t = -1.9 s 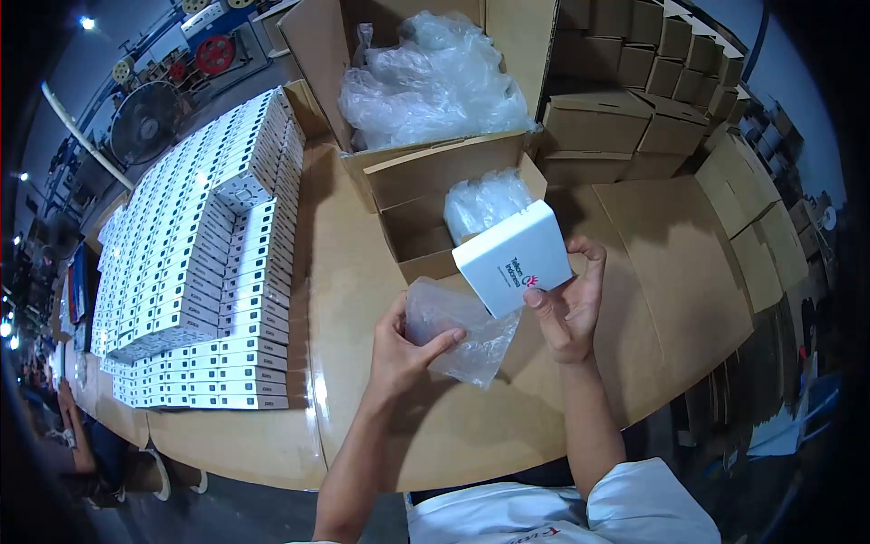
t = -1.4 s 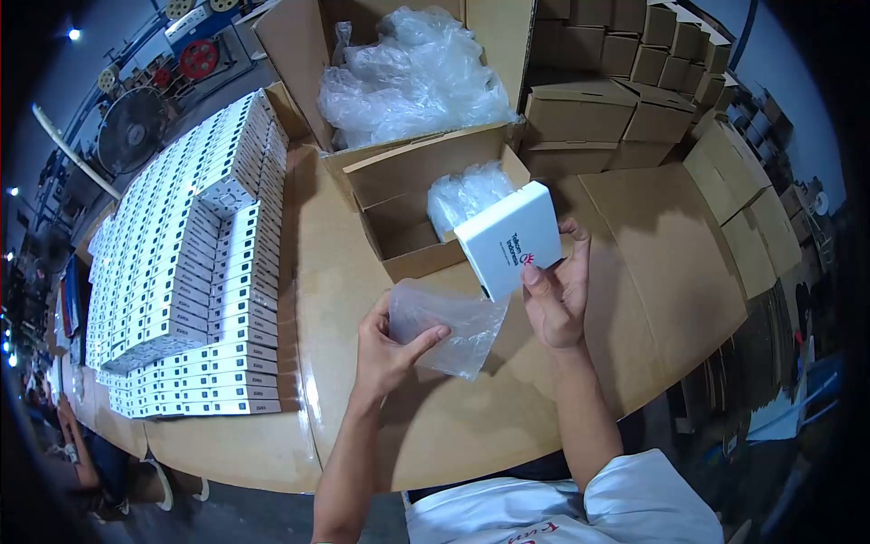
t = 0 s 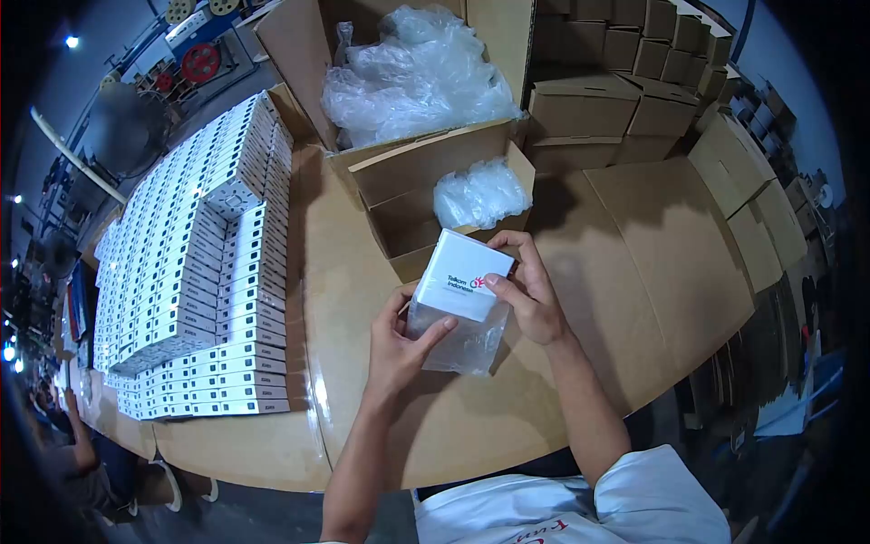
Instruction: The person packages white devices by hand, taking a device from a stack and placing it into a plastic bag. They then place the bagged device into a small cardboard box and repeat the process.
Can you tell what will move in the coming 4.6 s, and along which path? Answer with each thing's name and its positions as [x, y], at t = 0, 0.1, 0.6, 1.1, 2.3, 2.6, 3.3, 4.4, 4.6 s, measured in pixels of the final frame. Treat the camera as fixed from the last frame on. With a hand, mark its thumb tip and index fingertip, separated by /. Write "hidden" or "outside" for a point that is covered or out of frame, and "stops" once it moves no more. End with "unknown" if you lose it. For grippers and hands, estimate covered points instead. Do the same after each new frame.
white square device with logo: [464, 276] [462, 281] [439, 278] [435, 274] [440, 295] [432, 309] [444, 307] [406, 313] [405, 209]
clear plastic bag: [459, 333] [461, 335] [452, 325] [449, 311] [440, 295] [432, 309] [443, 307] [400, 315] [405, 206]
left hand: [452, 318]/[434, 289] [437, 305]/[432, 291] [414, 296]/[417, 286] [407, 296]/[411, 283] [382, 296]/[386, 295] [440, 319]/[423, 281] [424, 300]/[408, 316] [397, 321]/[365, 280] [300, 307]/[276, 287]
right hand: [487, 279]/[491, 247] [485, 281]/[486, 251] [459, 307]/[472, 244] [462, 289]/[473, 235] [465, 287]/[463, 250] [458, 314]/[447, 295] [470, 323]/[452, 311] [462, 317]/[458, 292] [449, 238]/[456, 212]

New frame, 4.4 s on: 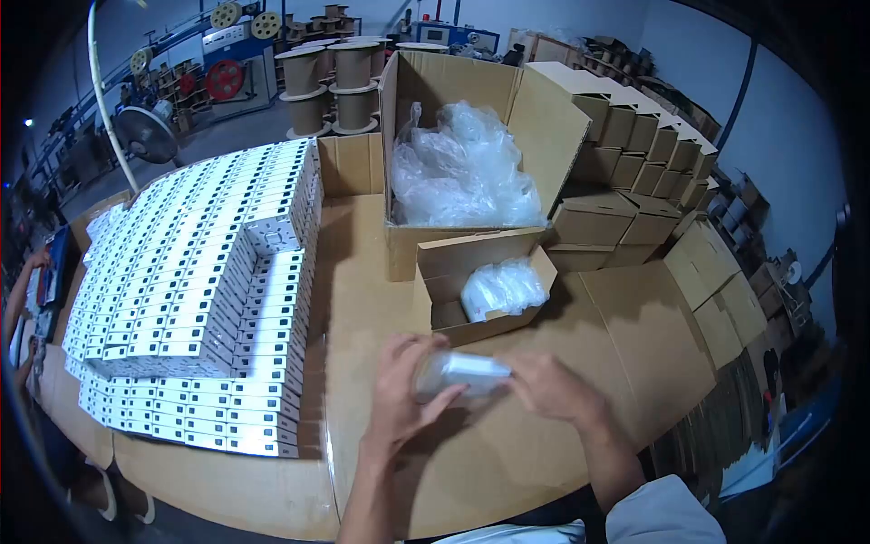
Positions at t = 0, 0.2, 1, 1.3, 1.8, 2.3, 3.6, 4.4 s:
white square device with logo: [470, 373] [473, 290] [478, 299] [468, 291] [476, 275] stops
clear plastic bag: [465, 374] [473, 287] [477, 298] [467, 290] [475, 274] stops
white square device with logo: hidden hidden hidden hidden [272, 228] [269, 225] [488, 353] [508, 341]
left hand: [455, 379]/[438, 342] [373, 358]/[351, 335] [401, 355]/[381, 331] [376, 347]/[359, 330] [276, 248]/[263, 227] [271, 243]/[270, 223] [441, 216]/[469, 200] [466, 123]/[470, 158]
right hand: [502, 380]/[502, 360] [500, 318]/[507, 298] [494, 321]/[504, 304] [476, 311]/[477, 296] [481, 293]/[489, 279] [479, 292]/[487, 288] [495, 378]/[486, 362] [506, 376]/[502, 353]

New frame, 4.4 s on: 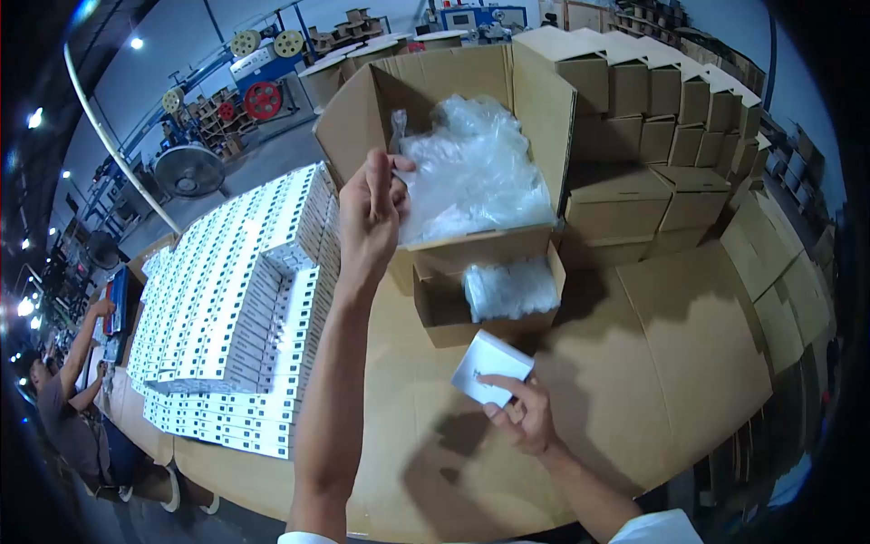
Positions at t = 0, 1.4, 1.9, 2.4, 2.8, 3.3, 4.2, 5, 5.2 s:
white square device with logo: [492, 370] [497, 376] [511, 357] [513, 357] [504, 364] [500, 371] [533, 321] [502, 343] [500, 354]
clear plastic bag: [421, 197] [464, 368] [468, 383] [476, 389] [468, 399] [475, 392] [491, 399] stops
left hand: [379, 151]/[410, 181] [441, 383]/[439, 374] [443, 383]/[444, 404] [455, 381]/[442, 366] [421, 369]/[432, 386] [429, 369]/[444, 374] [497, 412]/[475, 381] stops
right hand: [487, 406]/[485, 381] [497, 390]/[486, 392] [497, 389]/[498, 374] [511, 378]/[503, 383] [495, 391]/[496, 388] [488, 396]/[489, 387] [537, 346]/[578, 305] [513, 359]/[547, 339] [514, 365]/[542, 339]

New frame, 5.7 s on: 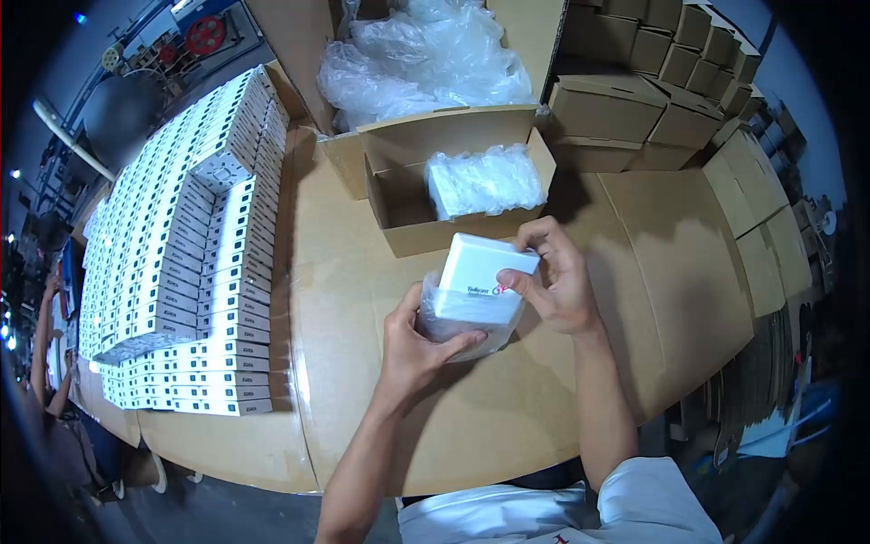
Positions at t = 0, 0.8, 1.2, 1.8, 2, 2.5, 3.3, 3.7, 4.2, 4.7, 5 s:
white square device with logo: [484, 277] [448, 303] [448, 291] [447, 303] [451, 301] [450, 307] [440, 261] [430, 176] [429, 183] stops
clear plastic bag: [469, 316] [447, 301] [447, 286] [445, 300] [449, 296] [449, 303] [436, 260] [430, 174] [429, 181] stops
white square device with logo: hidden hidden hidden hidden hidden hidden hidden [213, 163] [199, 170] [296, 284] [407, 319]
left hand: [488, 334]/[457, 284] [397, 281]/[418, 264] [395, 280]/[410, 256] [431, 297]/[421, 307] [431, 289]/[416, 305] [419, 285]/[409, 299] [348, 260]/[319, 219] [218, 180]/[198, 153] [206, 180]/[198, 164] [301, 322]/[263, 303] [333, 316]/[327, 312]
right hand: [496, 279]/[515, 247] [476, 296]/[472, 268] [476, 274]/[477, 239] [471, 296]/[470, 292] [479, 277]/[494, 292] [464, 320]/[446, 293] [482, 282]/[477, 261] [444, 211]/[453, 195] [433, 204]/[438, 186] [369, 280]/[381, 221] [418, 327]/[425, 284]

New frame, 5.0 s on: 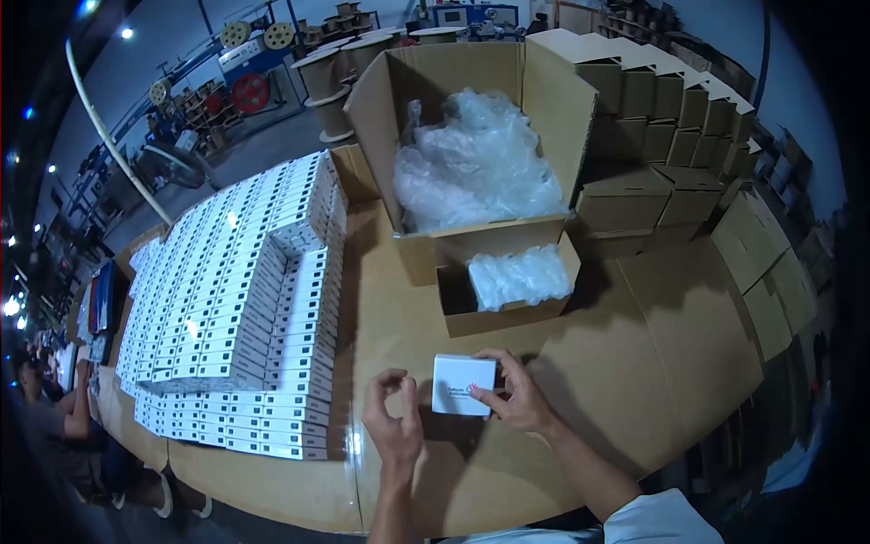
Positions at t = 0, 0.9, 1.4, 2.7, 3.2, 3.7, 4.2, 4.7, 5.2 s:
white square device with logo: [464, 385] [496, 357] [584, 311] [527, 337] [514, 346] [578, 318] [534, 350] [517, 359] [501, 352]
clear plastic bag: hidden [455, 69] [480, 338] [491, 355] [481, 367] [504, 393] [502, 394] [498, 393] [493, 389]
left hand: [408, 380]/[402, 377] [436, 40]/[432, 36] [480, 302]/[480, 288] [465, 376]/[465, 370] [472, 377]/[468, 360] [509, 407]/[502, 385] [505, 411]/[500, 387] [504, 400]/[498, 380] [470, 365]/[484, 365]
right hand: [472, 392]/[478, 358] [503, 376]/[493, 372] [551, 373]/[570, 328] [520, 363]/[521, 366] [508, 374]/[508, 370] [575, 345]/[614, 311] [553, 362]/[568, 333] [536, 360]/[540, 338] [514, 378]/[525, 327]

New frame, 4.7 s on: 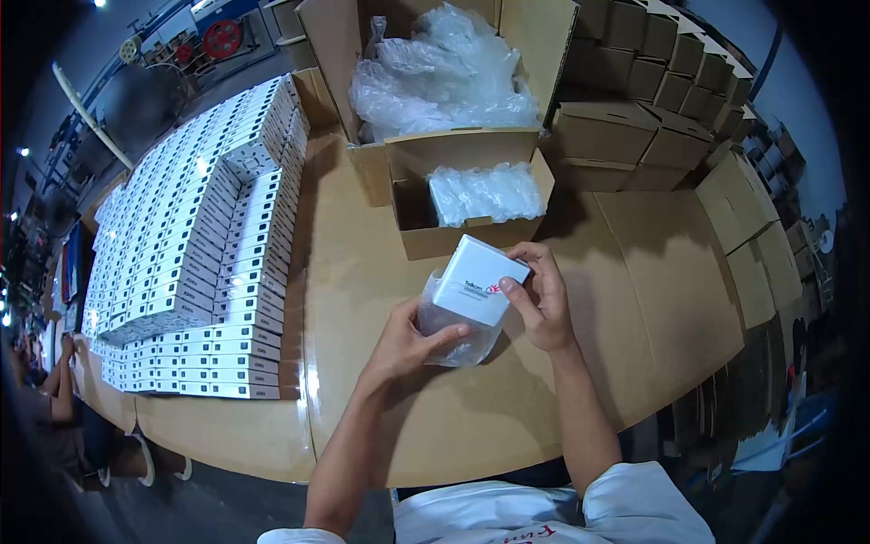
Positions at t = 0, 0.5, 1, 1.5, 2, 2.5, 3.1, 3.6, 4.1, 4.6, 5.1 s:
white square device with logo: [480, 280] [462, 274] [462, 301] [461, 305] [464, 302] [466, 305] [452, 310] [428, 178] [424, 188] [432, 197] [432, 197]
clear plastic bag: [459, 321] [454, 316] [461, 300] [461, 302] [464, 300] [463, 303] [448, 310] [428, 175] [423, 186] [432, 195] [432, 195]
white square device with logo: hidden hidden hidden hidden hidden hidden hidden [243, 154] [239, 151] [238, 191] [439, 282]
left hand: [465, 329]/[459, 306] [427, 288]/[444, 290] [419, 282]/[432, 258] [458, 314]/[455, 290] [443, 294]/[428, 305] [444, 291]/[429, 278] [435, 317]/[427, 268] [251, 167]/[239, 144] [244, 170]/[235, 145] [244, 213]/[230, 199] [380, 187]/[370, 191]
right hand: [502, 282]/[507, 257] [477, 303]/[490, 245] [490, 289]/[490, 278] [471, 313]/[465, 292] [492, 305]/[487, 276] [471, 319]/[459, 289] [486, 320]/[468, 294] [443, 210]/[455, 204] [427, 211]/[430, 202] [411, 220]/[428, 192] [453, 295]/[459, 255]

